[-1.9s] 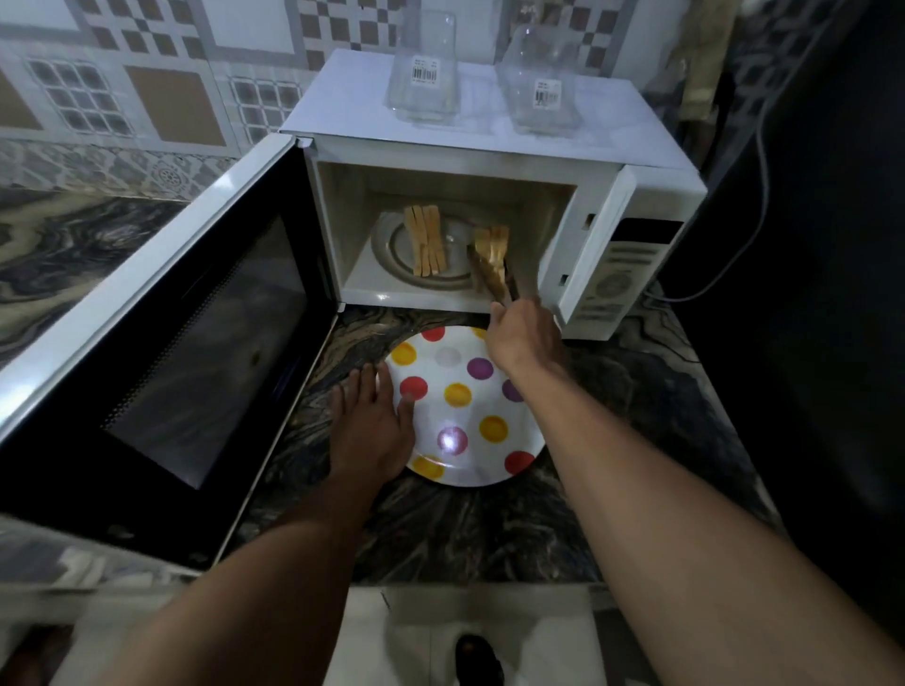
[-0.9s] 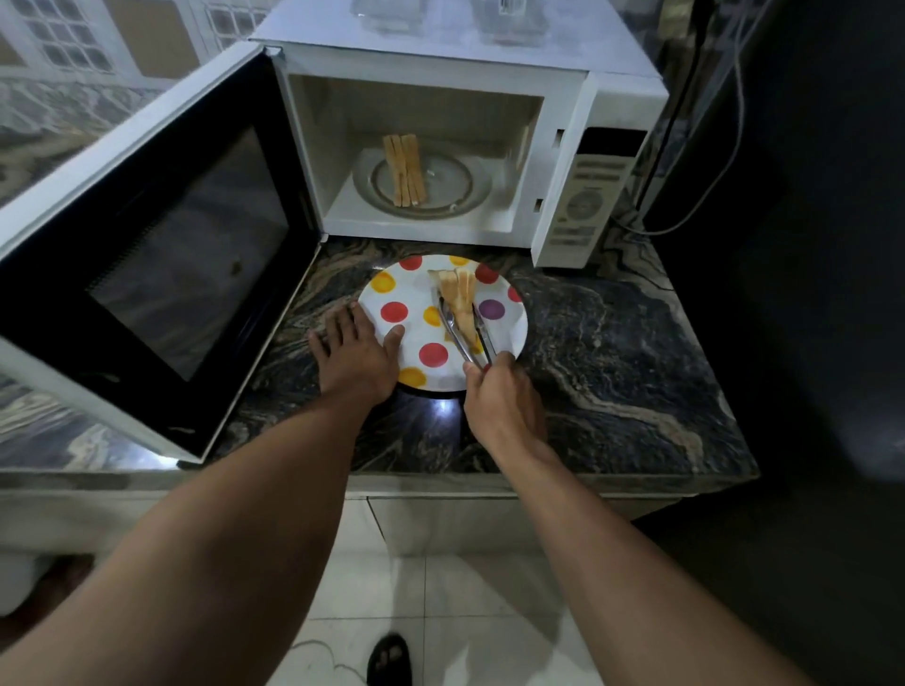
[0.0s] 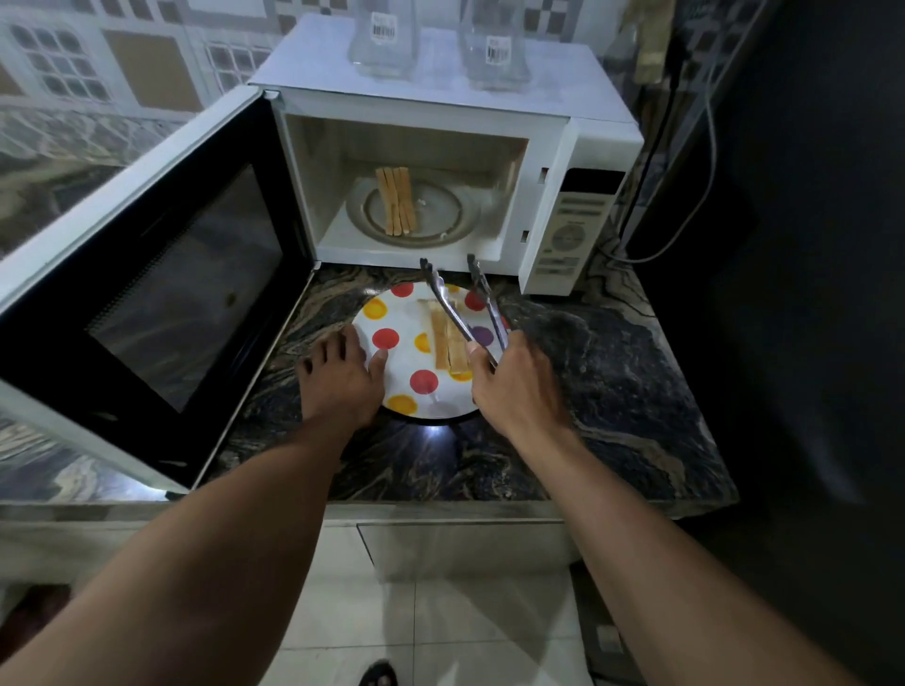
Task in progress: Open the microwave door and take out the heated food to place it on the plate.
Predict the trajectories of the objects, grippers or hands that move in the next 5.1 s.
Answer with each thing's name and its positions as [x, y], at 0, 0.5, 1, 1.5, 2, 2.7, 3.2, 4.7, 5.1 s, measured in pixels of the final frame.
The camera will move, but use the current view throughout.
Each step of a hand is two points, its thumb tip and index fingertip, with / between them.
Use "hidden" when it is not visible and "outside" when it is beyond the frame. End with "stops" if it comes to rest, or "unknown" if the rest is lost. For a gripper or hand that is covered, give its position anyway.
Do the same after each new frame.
metal tongs: [467, 311] [418, 217] [402, 212] [399, 209] [398, 219] [413, 310] [421, 353] [410, 339] [410, 340]
sliced bread sandwich: [396, 201] [396, 201] [396, 194] [397, 192] [398, 199] [411, 284] [417, 327] stops
right hand: [477, 338]/[506, 340] [417, 232]/[442, 248] [411, 234]/[414, 244] [412, 229]/[412, 241] [409, 232]/[421, 250] [423, 335]/[449, 338] [428, 379]/[459, 370] [412, 360]/[442, 366] [416, 359]/[448, 350]

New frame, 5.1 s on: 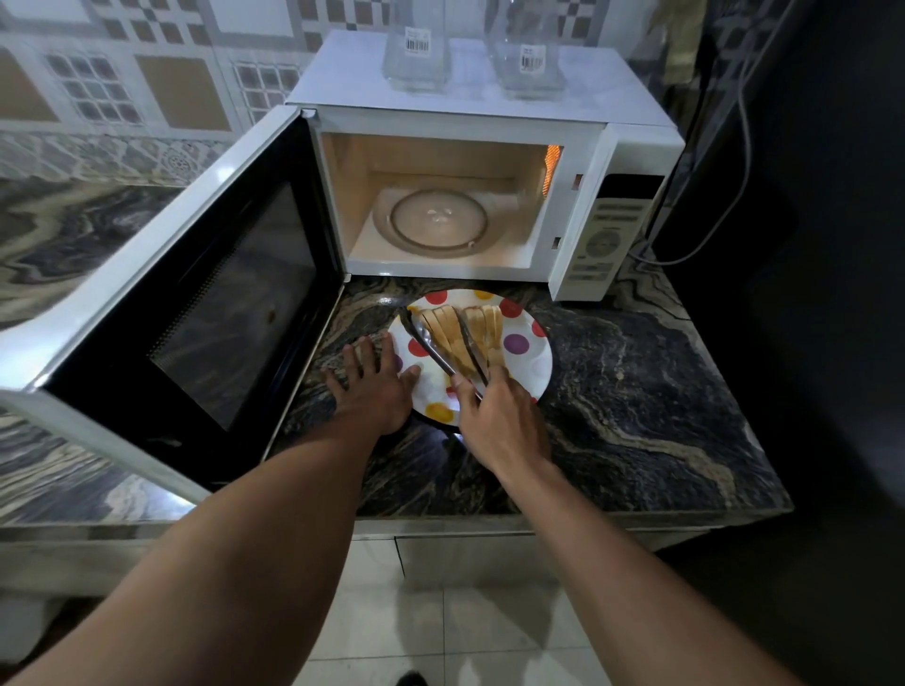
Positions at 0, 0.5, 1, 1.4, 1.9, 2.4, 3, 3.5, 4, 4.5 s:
metal tongs: [450, 354] [456, 358] [478, 305] [472, 263] [488, 250] [490, 223] [489, 235] [498, 257] [489, 281] [417, 321]
left hand: [415, 364]/[386, 333] [415, 365]/[386, 333] [411, 352]/[394, 343] [449, 234]/[447, 273] [495, 191]/[498, 223] [488, 165]/[503, 188] [490, 171]/[504, 194] [501, 191]/[511, 230] [496, 266]/[499, 245] [431, 293]/[440, 284]
right hand: [458, 373]/[487, 362] [461, 383]/[498, 359] [498, 336]/[501, 351] [504, 298]/[486, 312] [500, 277]/[489, 286] [511, 314]/[509, 296] [498, 272]/[506, 259] [508, 259]/[509, 262] [498, 285]/[497, 266] [525, 315]/[534, 275]

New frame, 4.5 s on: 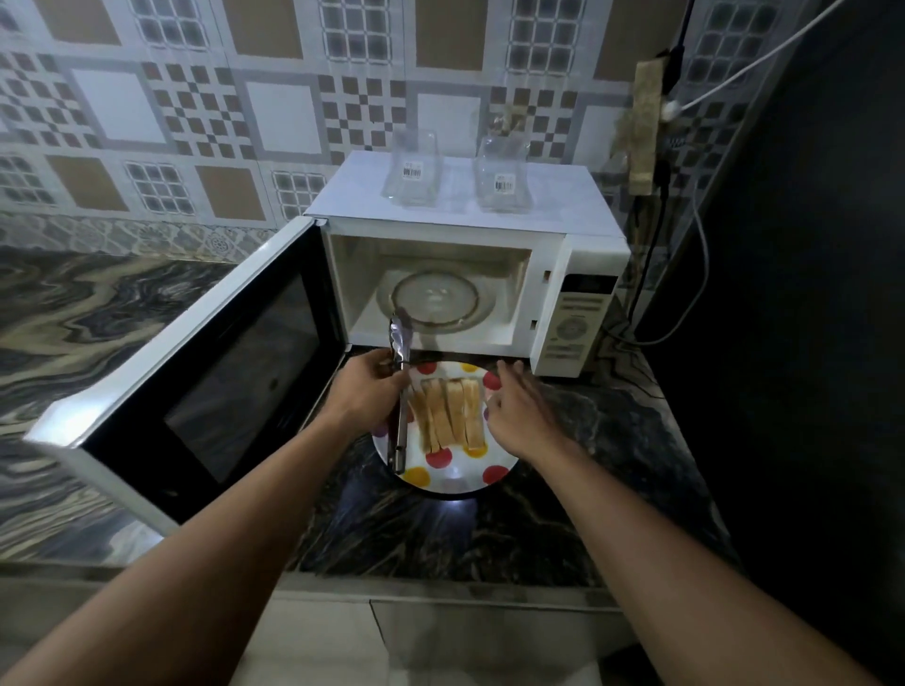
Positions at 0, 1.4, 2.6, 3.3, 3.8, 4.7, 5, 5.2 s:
white polka-dot plate: [448, 426] [449, 426] [450, 421] [430, 404] [404, 471] hidden hidden hidden
metal tongs: [399, 393] [397, 440] outside stops
left hand: [407, 371]/[415, 364] [409, 422]/[380, 414] [383, 416]/[378, 411] [350, 410]/[359, 354] [314, 454]/[333, 382] outside outside outside
right hand: [492, 392]/[504, 356] [517, 437]/[511, 393] [497, 432]/[497, 396] [493, 416]/[491, 354] [490, 475]/[493, 400] outside outside outside

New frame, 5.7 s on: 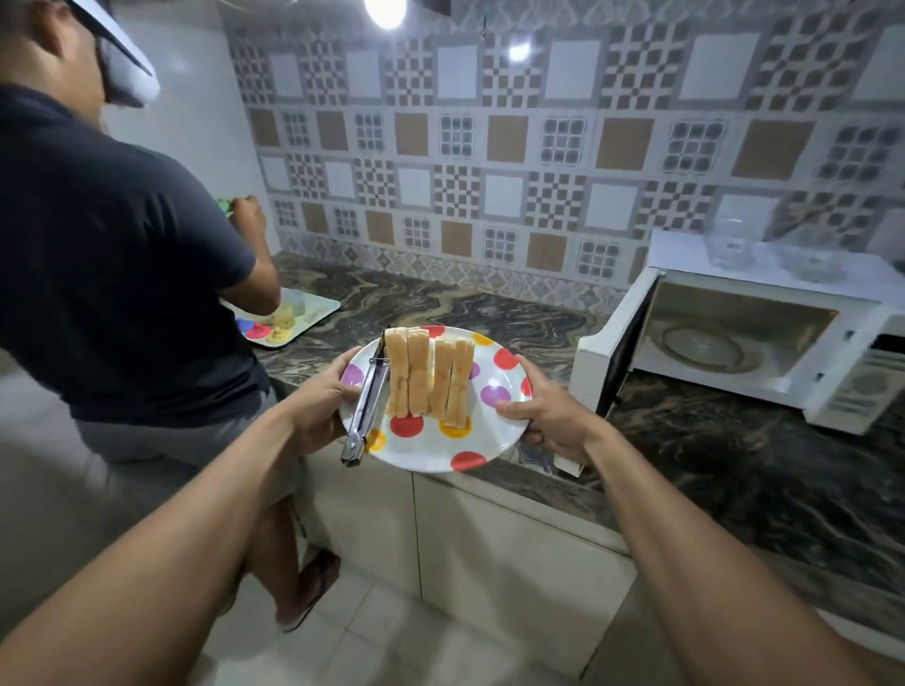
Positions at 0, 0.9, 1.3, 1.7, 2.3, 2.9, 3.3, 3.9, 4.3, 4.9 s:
white polka-dot plate: [436, 397] [457, 369] [477, 388] [485, 398] [483, 387] stops
microwave door with dark window: [617, 361] [617, 361] [617, 361] [617, 361] [617, 361] [596, 356] [633, 375] [703, 363] [717, 346] [721, 334]
left hand: [376, 400]/[384, 353] [414, 355]/[423, 330] [438, 366]/[445, 349] [441, 372]/[447, 357] [440, 350]/[448, 337] [582, 288]/[595, 290] [647, 307]/[662, 303] [742, 328]/[733, 298] [793, 311]/[770, 281] [797, 296]/[761, 274]
right hand: [495, 408]/[498, 363] [486, 374]/[497, 348] [501, 390]/[512, 370] [505, 394]/[525, 381] [523, 377]/[534, 375] [570, 315]/[601, 280] [630, 351]/[667, 330] [801, 358]/[818, 318] [847, 348]/[849, 300] [849, 308]/[859, 274]

